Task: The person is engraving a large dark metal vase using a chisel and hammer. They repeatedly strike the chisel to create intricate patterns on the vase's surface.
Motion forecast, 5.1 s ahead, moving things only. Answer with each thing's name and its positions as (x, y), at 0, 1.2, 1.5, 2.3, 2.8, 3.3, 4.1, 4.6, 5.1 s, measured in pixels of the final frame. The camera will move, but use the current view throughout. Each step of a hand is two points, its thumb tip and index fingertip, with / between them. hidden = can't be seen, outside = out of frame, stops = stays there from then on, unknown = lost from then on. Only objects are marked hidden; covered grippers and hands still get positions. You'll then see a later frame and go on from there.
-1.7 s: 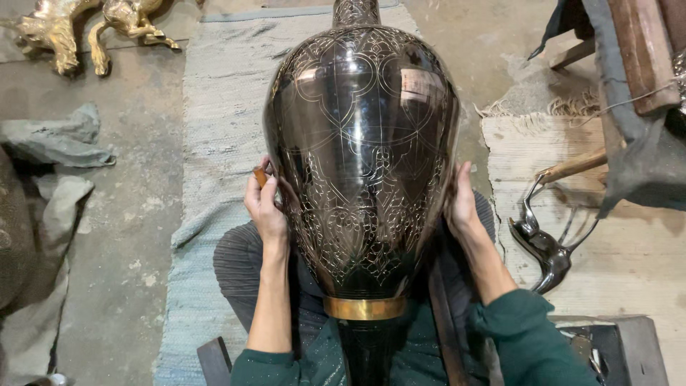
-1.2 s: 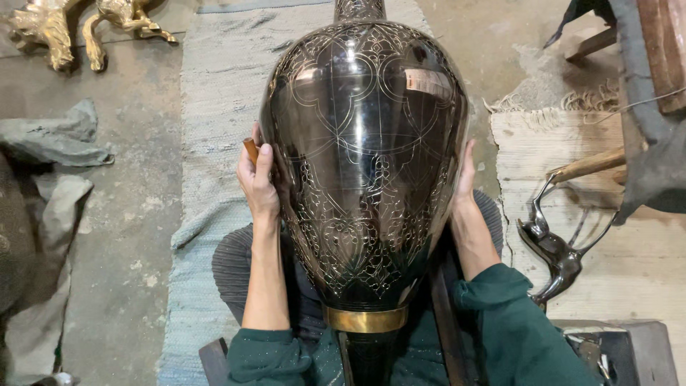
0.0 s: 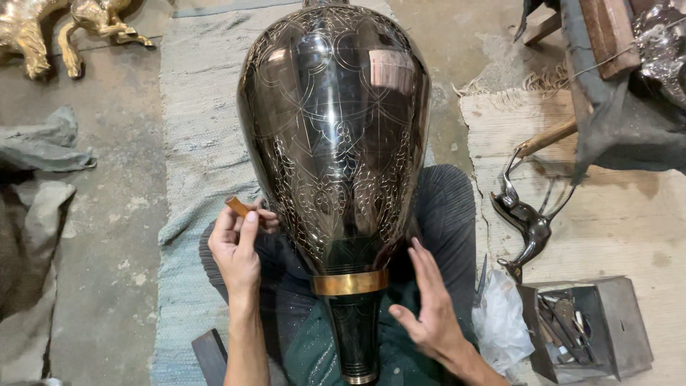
large dark engraved metal vase: (337, 150) (320, 145) stops
orange-handled chisel: (241, 208) (323, 219) (341, 209) (354, 213) (331, 219) (308, 226) (367, 210) (352, 190) (357, 195)
dark wooden hammer stick: hidden (432, 294) (455, 276) (500, 179) (421, 185) (367, 186) (496, 211) (462, 202) (476, 189)
left hand: (250, 214)/(254, 206) (337, 233)/(331, 210) (347, 222)/(344, 195) (355, 227)/(362, 200) (341, 218)/(333, 203) (330, 222)/(310, 216) (361, 224)/(372, 199) (350, 208)/(354, 169) (351, 210)/(366, 174)
right hand: (390, 303)/(416, 249) (411, 295)/(434, 252) (447, 278)/(456, 252) (467, 222)/(471, 173) (485, 201)/(435, 145) (428, 184)/(379, 148) (496, 242)/(483, 196) (474, 245)/(466, 194) (483, 221)/(480, 171)

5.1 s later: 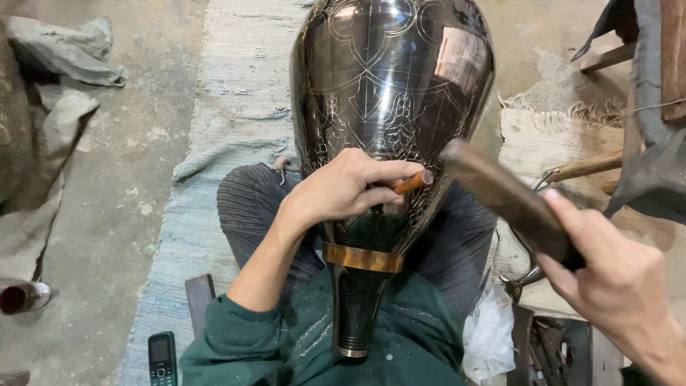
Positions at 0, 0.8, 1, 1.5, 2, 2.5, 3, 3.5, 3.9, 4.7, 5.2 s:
orange-handled chisel: (409, 184) (413, 190) (398, 179) (375, 187) (354, 195) (341, 194) (363, 178) (380, 180) (393, 182) (417, 188) (402, 192)
dark wooden hammer stick: (517, 209) (533, 215) (531, 178) (434, 174) (411, 169) (455, 153) (407, 145) (426, 176) (490, 179) (510, 223) (535, 216)
left hand: (397, 198)/(426, 165) (403, 202)/(431, 174) (391, 195)/(404, 163) (372, 191)/(363, 179) (371, 196)/(360, 184) (365, 192)/(344, 189) (379, 187)/(374, 178) (375, 194)/(364, 183) (397, 196)/(395, 175) (406, 207)/(419, 181) (397, 211)/(416, 177)
right hand: (530, 241)/(546, 190) (527, 249)/(547, 196) (535, 233)/(543, 169) (538, 171)/(461, 128) (542, 171)/(458, 139) (538, 155)/(469, 122) (522, 165)/(458, 125) (535, 170)/(458, 139) (560, 210)/(538, 147) (540, 267)/(545, 216) (522, 249)/(546, 203)

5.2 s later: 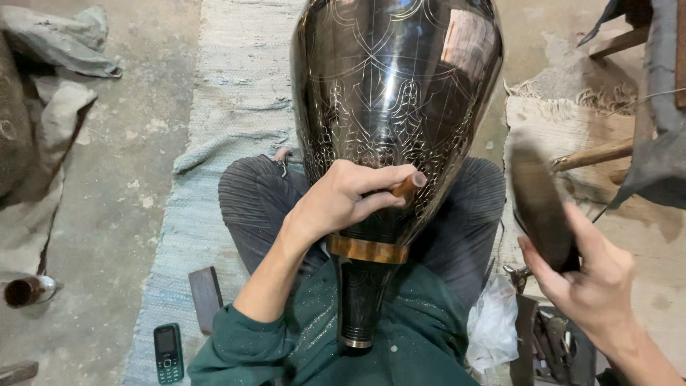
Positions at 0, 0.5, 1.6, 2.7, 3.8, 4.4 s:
orange-handled chisel: (406, 186) (418, 197) (394, 182) (356, 190) (380, 185) (415, 196)
dark wooden hammer stick: (542, 209) (503, 219) (503, 173) (464, 164) (482, 170) (582, 237)
left hand: (401, 205)/(420, 170) (406, 208)/(434, 181) (392, 198)/(394, 167) (374, 190)/(359, 177) (389, 198)/(384, 190) (409, 215)/(427, 185)
right hand: (529, 243)/(554, 195) (535, 251)/(547, 207) (555, 221)/(543, 152) (557, 187)/(506, 143) (560, 219)/(531, 148) (547, 263)/(586, 231)

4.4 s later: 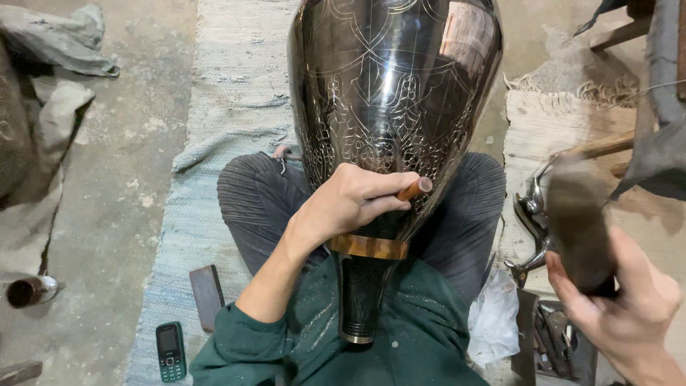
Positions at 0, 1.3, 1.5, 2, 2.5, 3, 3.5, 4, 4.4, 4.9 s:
orange-handled chisel: (413, 191) (430, 212) (413, 173) (421, 192) (406, 175) (424, 190) (404, 168) (386, 170) (373, 171) hidden
dark wooden hammer stick: (582, 231) (490, 248) (501, 242) (495, 223) (511, 193) (552, 218) (525, 172) (432, 153) (461, 155) (407, 171)
left hand: (407, 210)/(424, 180) (413, 216)/(440, 199) (404, 194)/(431, 160) (410, 201)/(444, 176) (398, 191)/(419, 156) (406, 200)/(435, 176) (395, 186)/(408, 154) (374, 178)/(362, 160) (377, 184)/(375, 157) (368, 188)/(351, 178)
right hand: (547, 257)/(586, 224) (500, 276)/(522, 248) (497, 273)/(516, 236) (518, 245)/(541, 216) (537, 227)/(556, 177) (529, 243)/(544, 201) (534, 224)/(531, 159) (527, 161)/(469, 105) (540, 168)/(494, 109) (491, 164)/(410, 121)

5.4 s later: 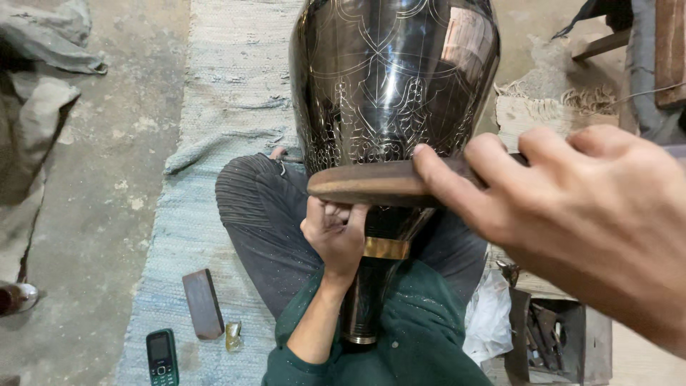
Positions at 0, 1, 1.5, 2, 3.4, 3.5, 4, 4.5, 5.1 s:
orange-handled chisel: hidden (457, 185) (452, 190) hidden (466, 196) (474, 180) (461, 194) (462, 189) (459, 200)
dark wooden hammer stick: (413, 182) (477, 212) (503, 213) (485, 196) (499, 253) (490, 245) (495, 236) (555, 221) (532, 248)
left hand: (360, 194)/(343, 189) (446, 199)/(474, 172) (442, 203)/(466, 177) (408, 196)/(404, 184) (456, 208)/(485, 184) (459, 200)/(490, 167) (446, 204)/(476, 184) (447, 202)/(473, 176) (446, 209)/(473, 189)
right hand: (489, 185)/(434, 138) (489, 246)/(502, 219) (519, 245)/(533, 213) (559, 231)/(542, 173) (485, 276)/(506, 253) (470, 278)/(492, 253) (484, 271)/(504, 244) (527, 257)/(554, 223) (504, 269)/(526, 250)

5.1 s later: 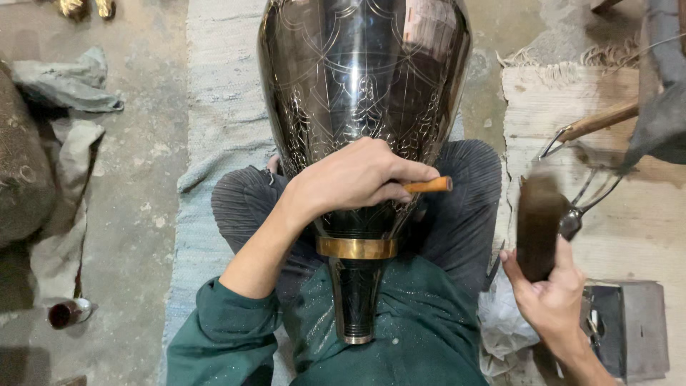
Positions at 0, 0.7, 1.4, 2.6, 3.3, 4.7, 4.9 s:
orange-handled chisel: (426, 187) (411, 170) hidden (379, 171) (408, 165) (412, 179) (410, 181)
dark wooden hammer stick: (538, 227) (499, 185) (447, 166) (459, 159) (509, 174) (498, 197) (505, 201)
left hand: (413, 198)/(439, 173) (403, 184)/(418, 156) (374, 179)/(366, 172) (389, 175)/(378, 163) (405, 183)/(409, 157) (401, 196)/(422, 161) (398, 198)/(418, 163)
right hand: (507, 253)/(532, 230) (536, 218)/(535, 172) (550, 176)/(504, 121) (540, 184)/(509, 126) (542, 213)/(545, 162) (520, 233)/(527, 192) (525, 236)/(534, 193)

